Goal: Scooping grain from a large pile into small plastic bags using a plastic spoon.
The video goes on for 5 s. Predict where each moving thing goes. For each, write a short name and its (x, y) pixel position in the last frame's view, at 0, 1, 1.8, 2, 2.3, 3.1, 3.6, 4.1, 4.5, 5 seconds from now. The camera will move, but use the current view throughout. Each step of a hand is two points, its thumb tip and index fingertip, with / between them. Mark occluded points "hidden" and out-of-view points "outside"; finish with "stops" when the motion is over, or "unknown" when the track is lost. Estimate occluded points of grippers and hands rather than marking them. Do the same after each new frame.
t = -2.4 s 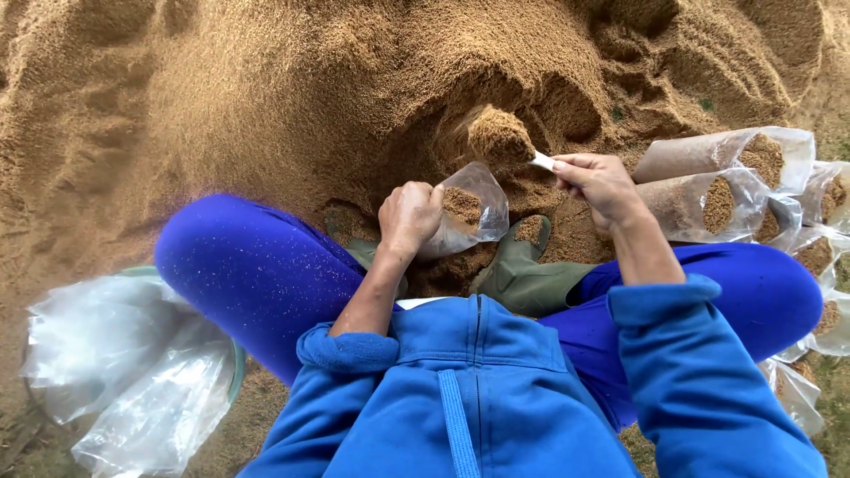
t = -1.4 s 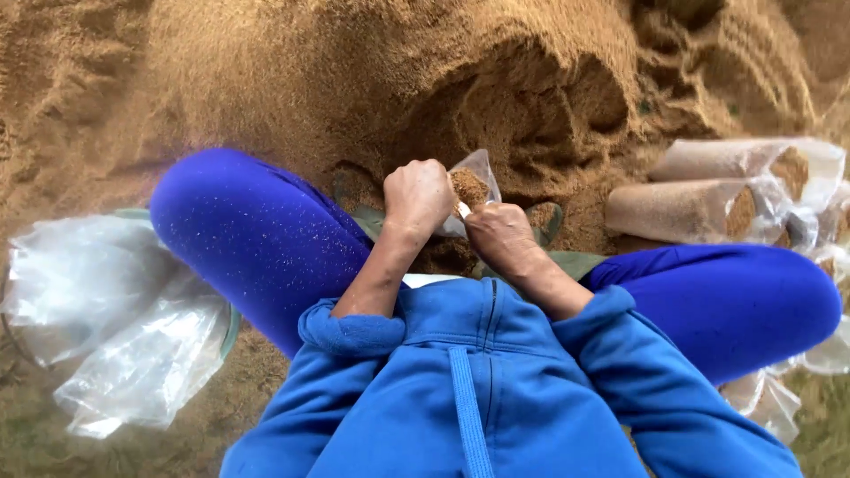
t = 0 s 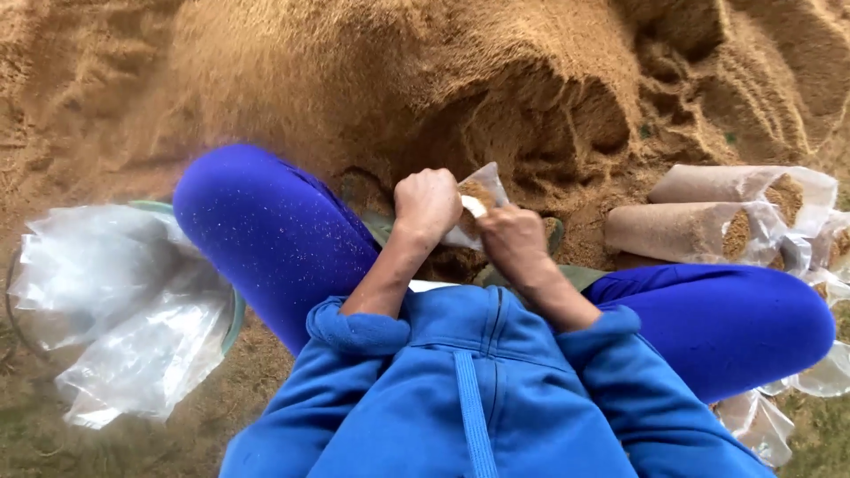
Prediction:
white plastic spoon: (473, 207) (576, 157) (518, 163) (528, 155) (545, 146) (525, 193) (481, 204) (488, 202) (482, 205) (471, 217)
left hand: (446, 193)/(440, 202) (453, 202)/(434, 215) (462, 193)/(450, 210) (466, 192)/(453, 208) (463, 191)/(452, 205) (459, 186)/(448, 198) (452, 192)/(443, 203) (444, 203)/(437, 208) stops
right hand: (490, 226)/(490, 233) (590, 171)/(588, 164) (525, 174)/(522, 166) (541, 173)/(536, 163) (571, 177)/(566, 166) (551, 213)/(544, 213) (500, 216)/(505, 225) (504, 229)/(506, 234) (497, 231)/(498, 233) (500, 241)/(491, 234)

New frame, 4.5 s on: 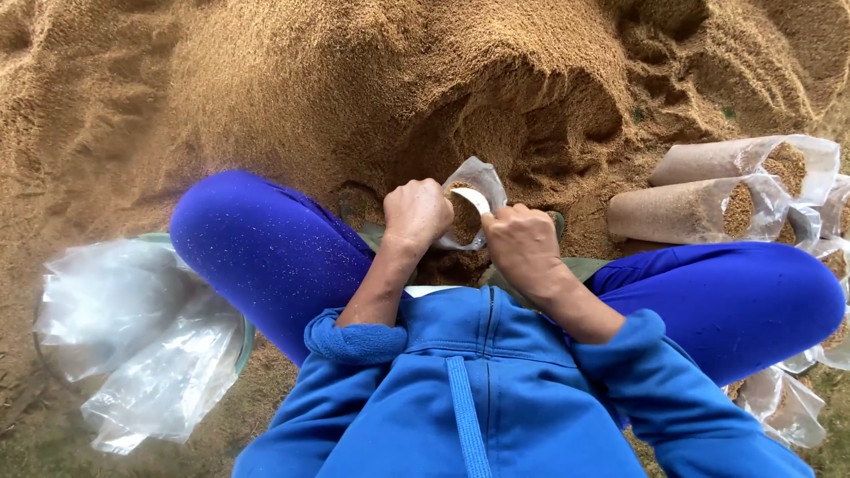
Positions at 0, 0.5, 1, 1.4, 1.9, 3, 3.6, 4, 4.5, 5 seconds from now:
white plastic spoon: (475, 202) (465, 215) (563, 135) (548, 155) (505, 160) (534, 175) (483, 193) (473, 210) (527, 160) (545, 146)
left hand: (437, 204)/(430, 208) (438, 201)/(428, 206) (434, 206)/(429, 213) (431, 204)/(427, 215) (443, 197)/(435, 214) (458, 181)/(449, 201) (446, 192)/(443, 204) (441, 199)/(436, 205) (437, 201)/(433, 210) (440, 200)/(431, 214)
right hand: (492, 226)/(494, 228) (496, 235)/(486, 230) (600, 157)/(596, 144) (568, 169)/(565, 167) (510, 172)/(508, 165) (569, 197)/(559, 187) (505, 206)/(512, 215) (500, 221)/(504, 227) (573, 172)/(566, 162) (563, 159)/(562, 153)

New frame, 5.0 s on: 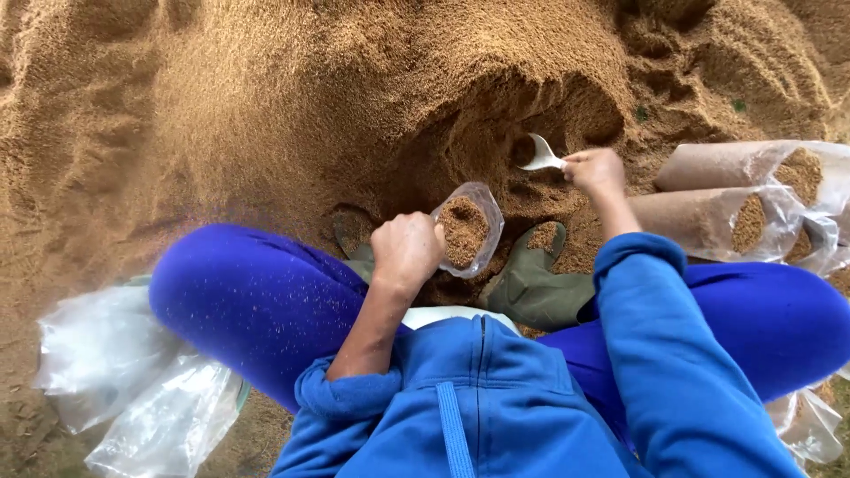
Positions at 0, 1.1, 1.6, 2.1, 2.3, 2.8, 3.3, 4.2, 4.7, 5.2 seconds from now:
white plastic spoon: (543, 155) (513, 147) (533, 176) (500, 207) (473, 232) (466, 255) (468, 252) (545, 158) (499, 164) (492, 166)
right hand: (563, 168)/(562, 161) (538, 171)/(535, 160) (571, 202)/(563, 187) (539, 234)/(523, 225) (501, 244)/(498, 247) (493, 263)/(494, 269) (498, 261)/(496, 269) (564, 173)/(559, 164) (499, 173)/(502, 167) (505, 180)/(506, 173)

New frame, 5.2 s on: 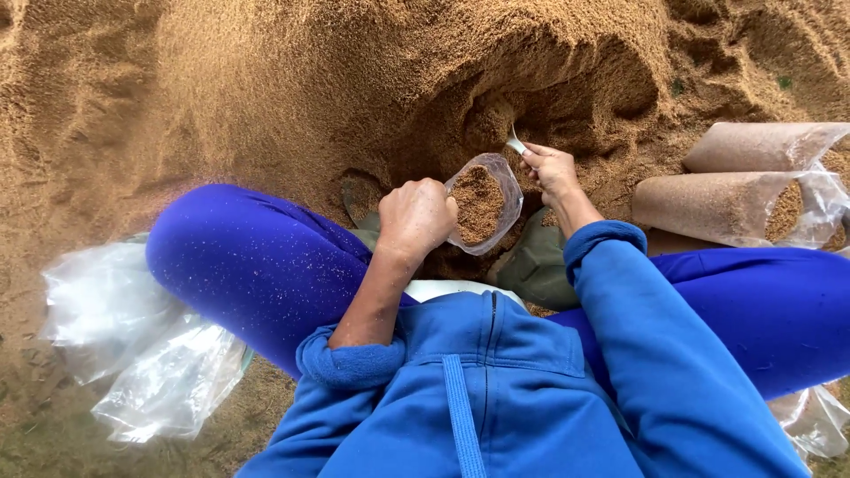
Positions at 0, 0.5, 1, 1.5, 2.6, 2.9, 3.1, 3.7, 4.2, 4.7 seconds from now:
white plastic spoon: (510, 138) (529, 124) (551, 148) (504, 192) (481, 219) (522, 186) (550, 138) (550, 158) (511, 154) (527, 133)
right hand: (523, 153)/(524, 146) (557, 147)/(554, 136) (594, 179)/(585, 162) (549, 217)/(534, 210) (510, 234)/(511, 235) (567, 197)/(564, 192) (599, 152)/(593, 140) (561, 183)/(559, 173) (519, 166)/(521, 158) (549, 154)/(548, 140)

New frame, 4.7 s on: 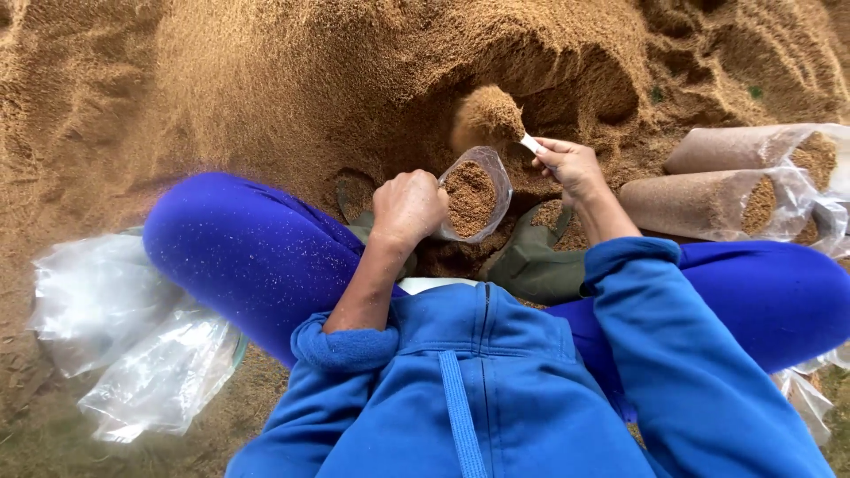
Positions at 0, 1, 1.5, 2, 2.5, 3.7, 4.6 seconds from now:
white plastic spoon: (514, 131) (504, 172) (481, 190) (475, 197) (540, 129) (499, 143) (535, 126)
right hand: (535, 151)/(534, 139) (547, 212)/(534, 202) (513, 216)/(503, 215) (507, 218)/(500, 223) (586, 141)/(581, 133) (508, 155)/(510, 147) (568, 155)/(566, 139)

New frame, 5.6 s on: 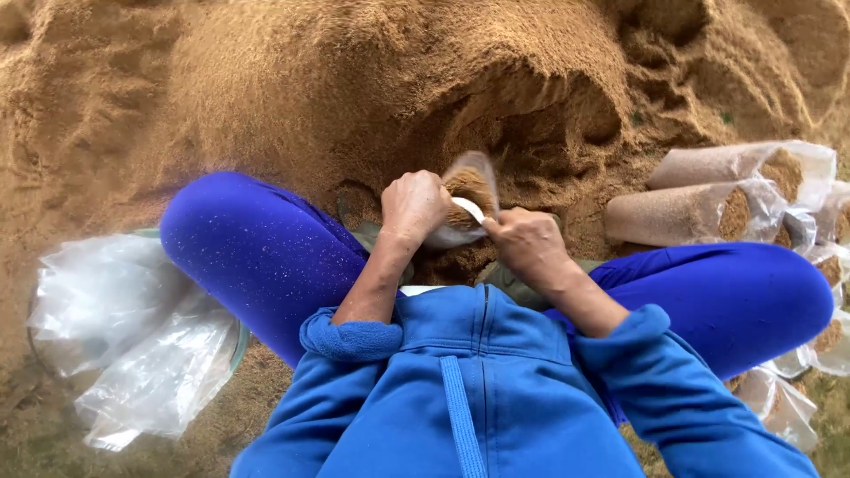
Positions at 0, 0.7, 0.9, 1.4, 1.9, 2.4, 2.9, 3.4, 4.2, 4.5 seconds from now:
white plastic spoon: (470, 210) (493, 185) (475, 197) (536, 138) (516, 145) (491, 164) (513, 141) (535, 159) (469, 211) (482, 181)
right hand: (505, 226)/(494, 227) (525, 216)/(517, 218) (507, 217)/(501, 215) (571, 154)/(567, 142) (527, 167)/(524, 160) (493, 180)/(497, 174) (539, 164)/(536, 152) (569, 187)/(563, 171) (499, 228)/(488, 229) (507, 208)/(497, 203)

